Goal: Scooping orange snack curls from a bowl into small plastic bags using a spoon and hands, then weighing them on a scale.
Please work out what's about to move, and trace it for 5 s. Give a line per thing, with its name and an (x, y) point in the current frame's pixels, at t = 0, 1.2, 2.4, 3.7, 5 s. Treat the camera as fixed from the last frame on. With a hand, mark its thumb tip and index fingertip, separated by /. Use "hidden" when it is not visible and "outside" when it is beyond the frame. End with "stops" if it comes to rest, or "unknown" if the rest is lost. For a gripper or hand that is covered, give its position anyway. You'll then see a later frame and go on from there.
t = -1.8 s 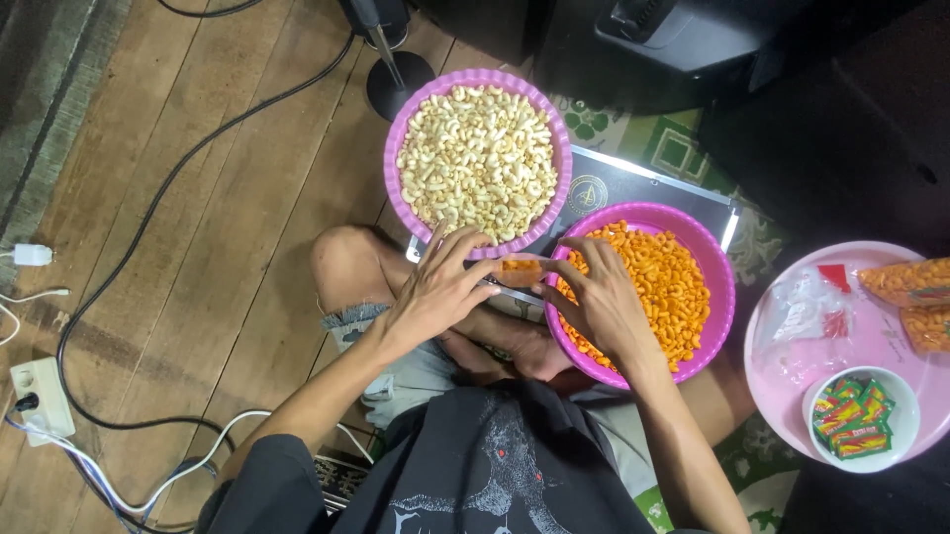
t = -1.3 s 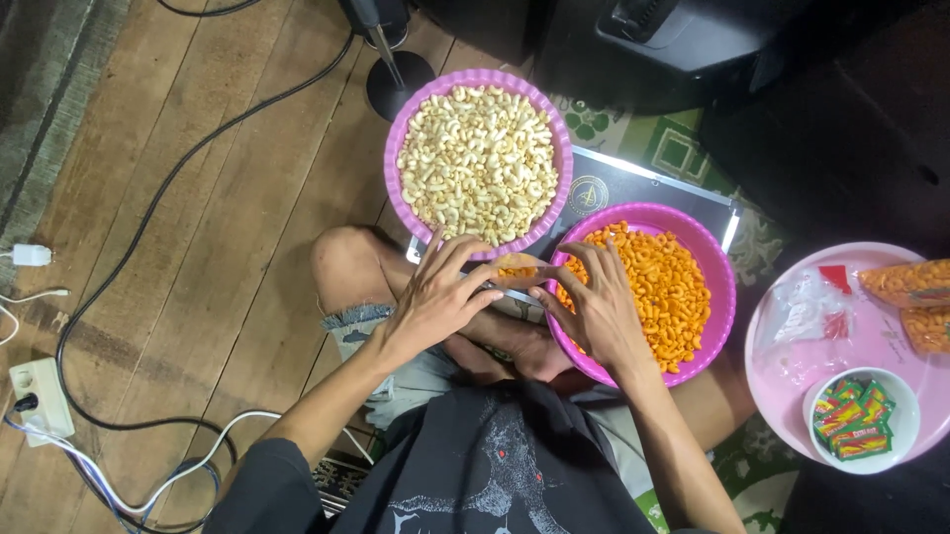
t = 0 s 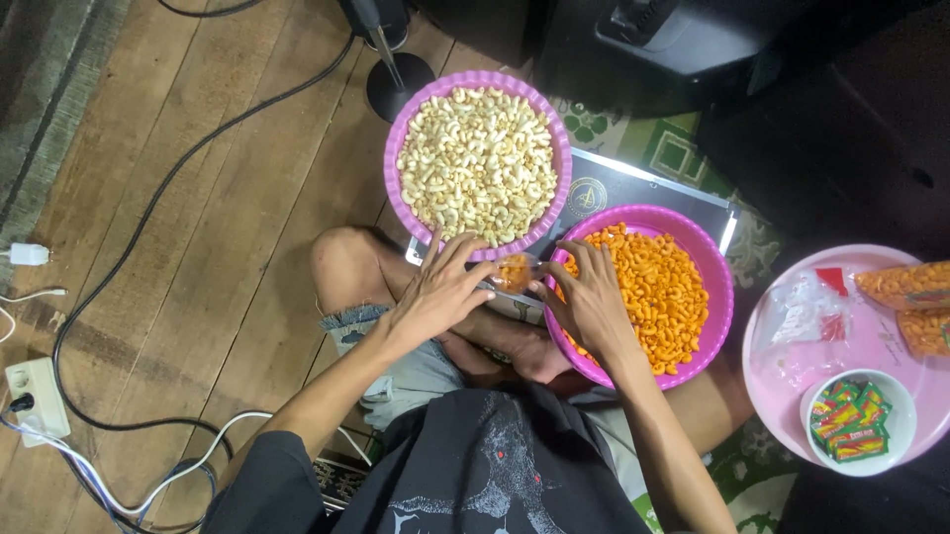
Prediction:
right hand: (533, 285)/(544, 271) (534, 283)/(542, 269) (535, 293)/(542, 274) (541, 293)/(546, 272) (544, 301)/(549, 279)

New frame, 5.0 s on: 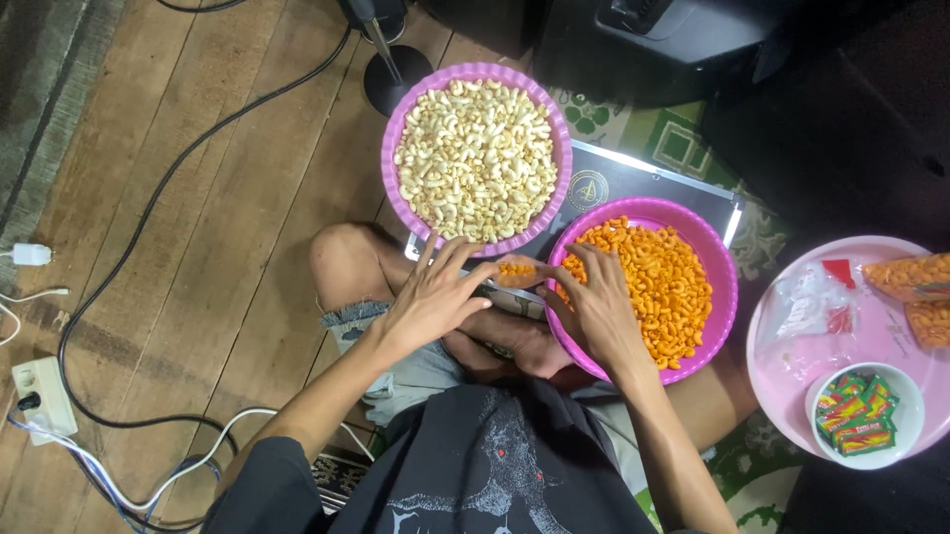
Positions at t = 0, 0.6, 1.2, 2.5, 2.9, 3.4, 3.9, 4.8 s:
small clear plastic bag of orange curls: (517, 271) (515, 272) (516, 273) (518, 282) (512, 272) (526, 293) (542, 313) (535, 329)
left hand: (484, 302)/(493, 270) (485, 304)/(496, 270) (486, 292)/(491, 269) (504, 302)/(483, 282) (490, 288)/(487, 270) (502, 298)/(504, 286) (536, 359)/(545, 255) (547, 365)/(548, 298)
right hand: (545, 295)/(550, 272) (524, 306)/(542, 272) (527, 296)/(545, 276) (531, 300)/(557, 278) (544, 283)/(539, 269) (567, 307)/(561, 303) (597, 334)/(550, 328) (548, 380)/(559, 297)

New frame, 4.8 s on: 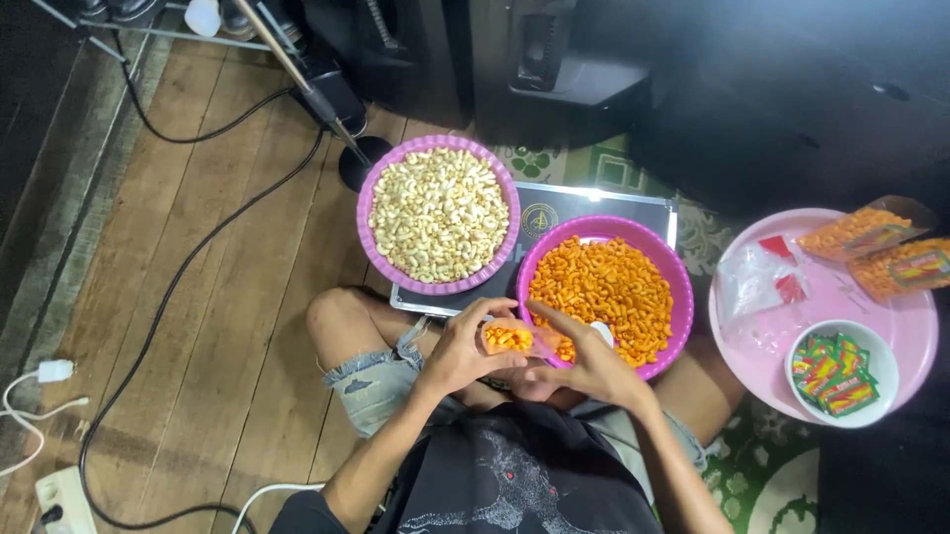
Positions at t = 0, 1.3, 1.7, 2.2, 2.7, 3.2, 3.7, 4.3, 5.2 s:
small clear plastic bag of orange curls: (512, 338) (510, 311) (515, 313) (517, 315) (519, 322) (518, 318) (515, 324) (504, 338) (505, 350)
left hand: (529, 368)/(518, 308) (506, 343)/(501, 309) (504, 344)/(501, 313) (513, 342)/(506, 307) (527, 367)/(521, 305) (526, 350)/(515, 319) (512, 349)/(508, 328) (511, 358)/(506, 328) (513, 362)/(511, 329)
right hand: (532, 383)/(529, 307) (519, 353)/(522, 315) (514, 356)/(519, 311) (519, 352)/(523, 320) (526, 353)/(529, 327) (524, 355)/(537, 321) (528, 343)/(532, 313) (539, 320)/(538, 308) (545, 363)/(532, 345)

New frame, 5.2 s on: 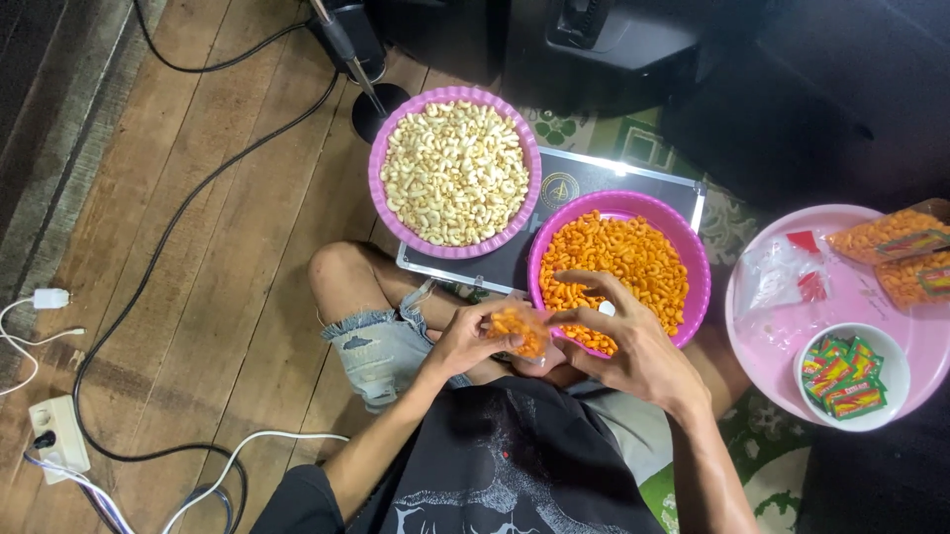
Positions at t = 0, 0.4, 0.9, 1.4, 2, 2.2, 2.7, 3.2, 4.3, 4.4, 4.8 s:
small clear plastic bag of orange curls: (521, 331) (520, 329) (516, 323) (522, 328) (510, 333) (514, 331) (514, 328) (528, 335) (513, 291) (538, 317) (498, 280)
white plastic spoon: (612, 319) (612, 319) (612, 319) (612, 319) (612, 319) (612, 319) hidden hidden (653, 311) (658, 310) (671, 297)
left hand: (526, 343)/(526, 309) (525, 343)/(526, 314) (527, 355)/(525, 307) (526, 347)/(526, 310) (517, 348)/(519, 310) (515, 346)/(520, 308) (514, 348)/(514, 308) (538, 365)/(531, 309) (539, 305)/(517, 277) (549, 325)/(538, 295) (521, 300)/(496, 276)
right hand: (565, 348)/(553, 328) (567, 341)/(566, 331) (562, 346)/(549, 340) (549, 365)/(529, 356) (554, 383)/(523, 330) (537, 374)/(520, 362) (549, 354)/(540, 319) (559, 366)/(546, 357) (652, 333)/(654, 327) (659, 332)/(655, 326) (674, 322)/(666, 319)

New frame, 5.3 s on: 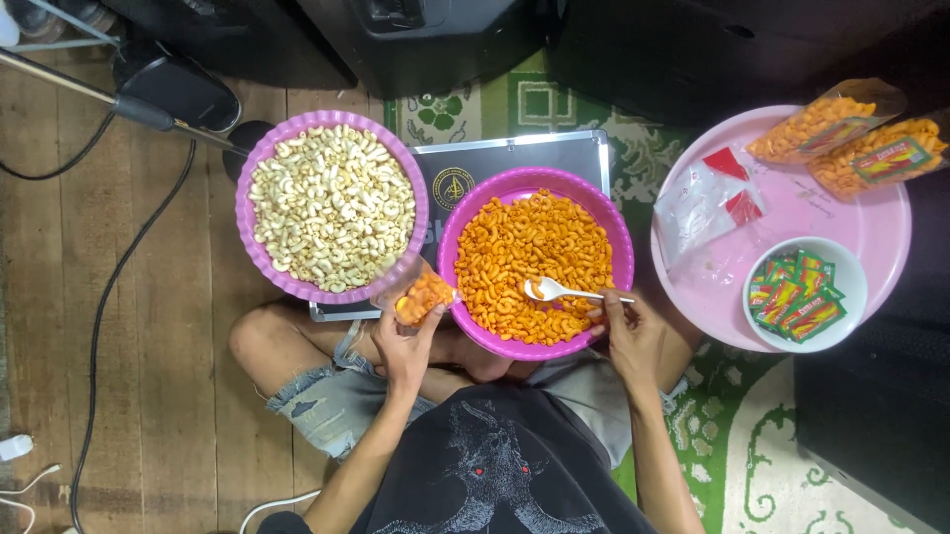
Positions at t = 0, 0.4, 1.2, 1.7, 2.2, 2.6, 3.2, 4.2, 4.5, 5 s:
small clear plastic bag of orange curls: (419, 292) (423, 295) (487, 330) (456, 313) (413, 300) (384, 285) (494, 331) (402, 295) (404, 294) (414, 298)
white plastic spoon: (573, 294) (579, 295) (591, 311) (587, 295) (567, 297) (581, 297) (599, 307) (531, 294) (591, 298) (541, 294)
left hand: (447, 309)/(418, 290) (454, 312)/(425, 291) (495, 356)/(480, 319) (480, 341)/(458, 302) (444, 309)/(411, 286) (414, 299)/(383, 286) (498, 354)/(484, 317) (430, 310)/(399, 287) (428, 310)/(397, 285) (438, 315)/(408, 293)
right hand: (608, 293)/(600, 292) (617, 295)/(606, 294) (649, 314)/(635, 305) (629, 308)/(618, 302) (597, 304)/(590, 302) (619, 301)/(610, 301) (648, 315)/(637, 310) (559, 297)/(547, 306) (633, 306)/(621, 312) (569, 294)/(558, 302)

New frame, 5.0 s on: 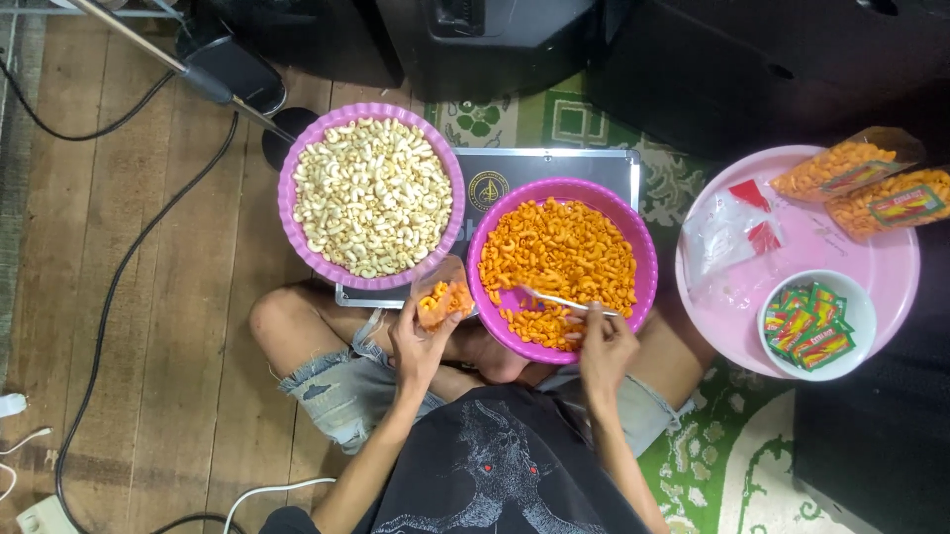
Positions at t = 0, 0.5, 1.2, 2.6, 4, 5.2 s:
small clear plastic bag of orange curls: (442, 295) (434, 287) (448, 290) (514, 336) (445, 300) (526, 333)
white plastic spoon: (566, 303) (564, 237) (627, 318) (560, 347) (595, 321) (642, 330)
left hand: (464, 314)/(436, 290) (455, 300)/(425, 276) (466, 308)/(442, 283) (518, 368)/(509, 323) (471, 315)/(443, 288) (517, 365)/(516, 325)
right hand: (594, 305)/(582, 312) (583, 259)/(575, 247) (653, 336)/(654, 326) (595, 381)/(594, 361) (633, 327)/(622, 324) (693, 345)/(682, 334)

